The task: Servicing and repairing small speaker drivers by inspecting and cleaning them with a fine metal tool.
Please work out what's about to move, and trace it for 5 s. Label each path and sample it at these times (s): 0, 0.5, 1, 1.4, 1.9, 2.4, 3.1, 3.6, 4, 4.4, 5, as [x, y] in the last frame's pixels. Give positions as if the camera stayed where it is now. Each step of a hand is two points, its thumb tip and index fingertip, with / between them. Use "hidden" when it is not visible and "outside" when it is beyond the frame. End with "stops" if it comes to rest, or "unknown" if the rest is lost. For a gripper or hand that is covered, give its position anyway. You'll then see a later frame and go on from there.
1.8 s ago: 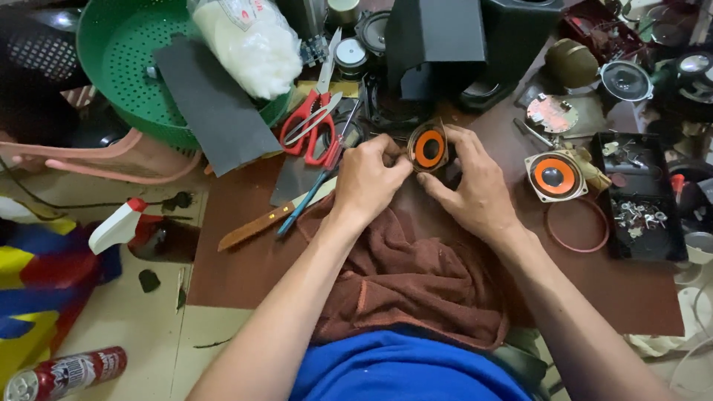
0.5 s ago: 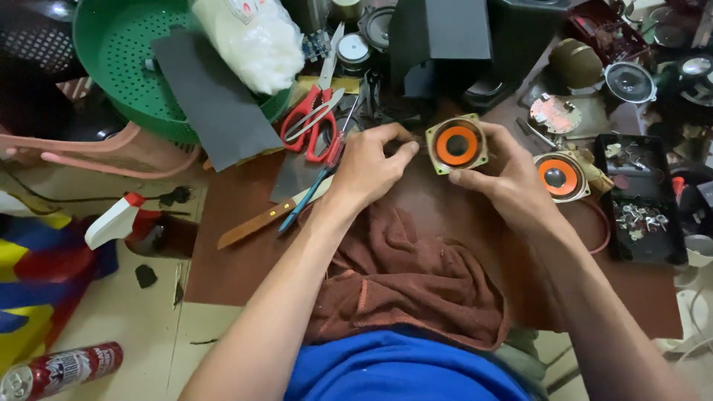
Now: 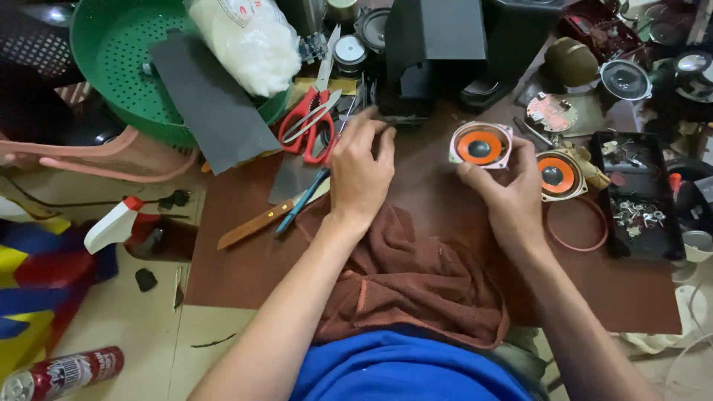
small speaker driver with orange cone: [480, 147] [447, 171] [445, 165] [446, 167] [441, 172] stops
double-edge razor blade: hidden hidden hidden [420, 154] [418, 159] [416, 160] [416, 164] [415, 164] [413, 167] [413, 166] [414, 174]
left hand: [391, 129]/[389, 127] [394, 135]/[386, 132] [417, 158]/[423, 150] [416, 158]/[419, 151] [415, 163]/[415, 159] [414, 165]/[413, 162] [412, 168]/[411, 169] [411, 167]/[409, 168] [407, 175]/[405, 175] [407, 170]/[405, 171] [409, 178]/[408, 179]
right hand: [461, 169]/[492, 138] [451, 195]/[463, 138] [448, 179]/[468, 125] [434, 194]/[466, 137] [437, 198]/[449, 140] [435, 198]/[453, 143] [434, 197]/[452, 140] stops

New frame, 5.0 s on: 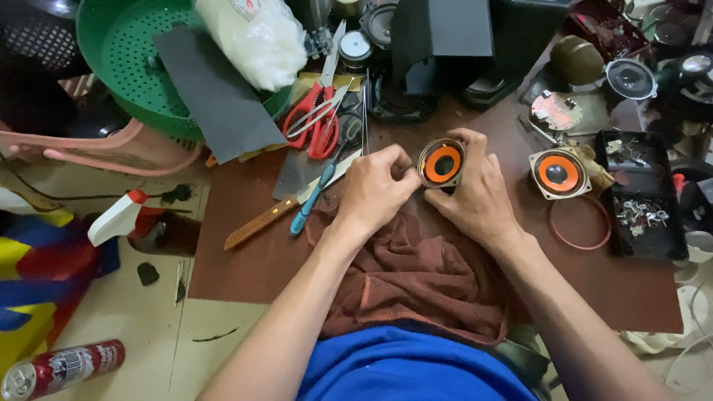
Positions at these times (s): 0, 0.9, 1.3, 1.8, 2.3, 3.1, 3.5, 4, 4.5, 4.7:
double-edge razor blade: [418, 169] [419, 170] [420, 170] [419, 171] [421, 173] [410, 155] [410, 157] [413, 163] [417, 169] [420, 170]

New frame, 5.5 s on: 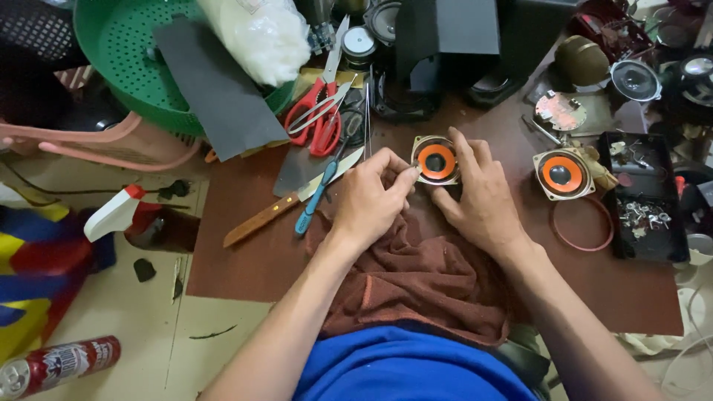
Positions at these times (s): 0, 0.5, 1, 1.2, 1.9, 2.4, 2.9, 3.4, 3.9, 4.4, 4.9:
small speaker driver with orange cone: [436, 160] [436, 161] [438, 166] [436, 166] stops
double-edge razor blade: [416, 168] [408, 160] [411, 166] [407, 160] [408, 160] [410, 163] [415, 171] [402, 161] stops
left hand: [412, 176]/[410, 180] [407, 167]/[405, 172] [408, 172]/[405, 175] [406, 167]/[405, 170] [406, 169]/[405, 172] [408, 172]/[406, 177] [410, 178]/[409, 181] [406, 169]/[403, 163] [406, 172]/[404, 177] stops
right hand: [435, 192]/[450, 129] [429, 196]/[458, 119] [433, 192]/[461, 142] [432, 193]/[461, 144] [430, 192]/[462, 145] [430, 197]/[455, 148] [432, 194]/[459, 147] [432, 200]/[458, 119] [435, 203]/[449, 139] [426, 203]/[449, 147] [427, 198]/[452, 146]

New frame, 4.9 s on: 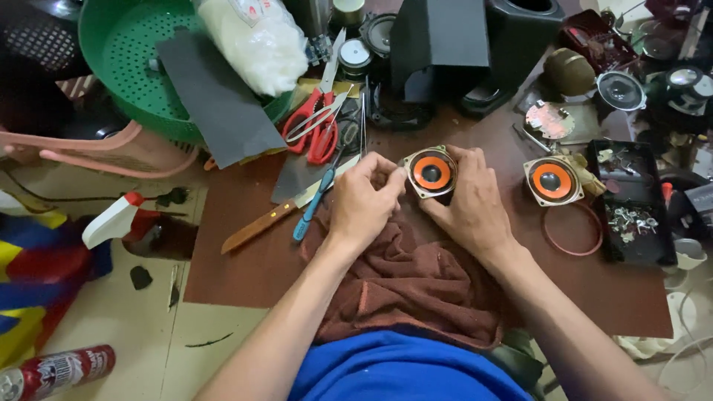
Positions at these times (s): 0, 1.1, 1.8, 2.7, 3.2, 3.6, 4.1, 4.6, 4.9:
small speaker driver with orange cone: [430, 173] [432, 168] [446, 155] [453, 163] [458, 156] [475, 149] [460, 165] [461, 172] [461, 160]
double-edge razor blade: [402, 166] [415, 179] [406, 160] stops
left hand: [401, 175]/[401, 180] [414, 185]/[414, 189] [409, 167]/[406, 171] [404, 166]/[406, 165] [412, 169]/[411, 163] [412, 172]/[412, 167] [410, 169]/[413, 163] [405, 172]/[407, 155] [407, 172]/[408, 155]
right hand: [425, 199]/[448, 148] [428, 194]/[451, 145] [441, 169]/[463, 137] [480, 171]/[471, 150] [439, 176]/[479, 141] [458, 157]/[497, 137] [445, 182]/[472, 140] [464, 192]/[463, 142] [448, 181]/[481, 124]

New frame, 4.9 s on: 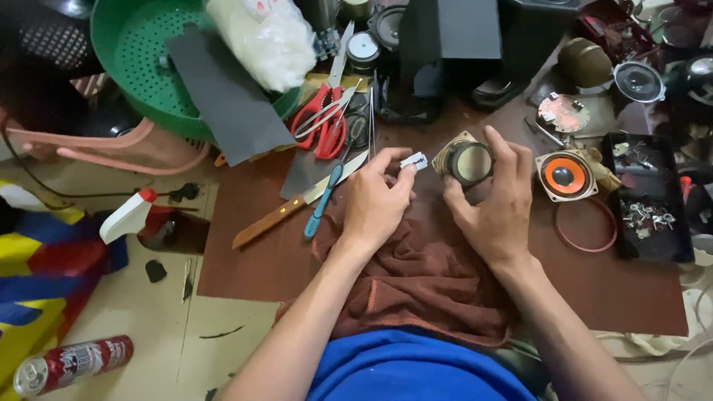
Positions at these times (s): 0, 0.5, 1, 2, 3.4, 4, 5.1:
small speaker driver with orange cone: [466, 160] [453, 158] [446, 144] [446, 144] [446, 144] [451, 156] [443, 188]
double-edge razor blade: [413, 163] [419, 161] [405, 147] [401, 154] stops
dark grey sandpaper sheet: [227, 97] [227, 97] [227, 97] [214, 70] [215, 62] stops
red-handled scissors: [326, 105] [326, 105] [326, 105] [336, 90] hidden [334, 102] [334, 102]
left hand: [411, 172]/[412, 154] [414, 170]/[411, 162] [401, 162]/[396, 163] [347, 109]/[348, 98] [359, 74]/[355, 71] [422, 162]/[405, 165] [426, 182]/[427, 181]
right hand: [452, 182]/[486, 124] [451, 183]/[480, 163] [457, 180]/[473, 157] [463, 173]/[467, 154] [475, 169]/[471, 156] [438, 177]/[462, 128] [428, 208]/[462, 166]

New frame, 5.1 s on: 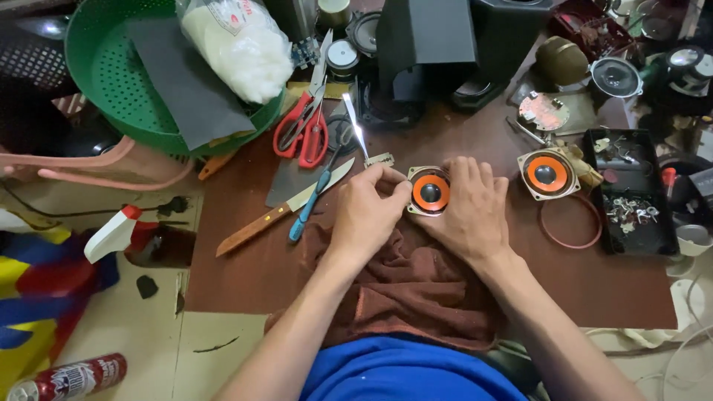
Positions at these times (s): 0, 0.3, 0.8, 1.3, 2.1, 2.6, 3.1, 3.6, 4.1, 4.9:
left hand: [409, 187]/[410, 186] [410, 177]/[408, 182] [407, 185]/[405, 189] [407, 193]/[406, 198] [404, 192]/[401, 198] [407, 185]/[406, 193] [406, 184]/[404, 192] [405, 179]/[402, 188] [409, 182]/[412, 186] [414, 183]/[407, 197]
right hand: [415, 212]/[446, 169] [410, 212]/[440, 170] [411, 211]/[440, 170] [409, 207]/[440, 168] [411, 207]/[440, 170] [413, 212]/[440, 169] [411, 211]/[437, 171] [412, 215]/[435, 171] [411, 218]/[449, 153] [422, 210]/[442, 162]

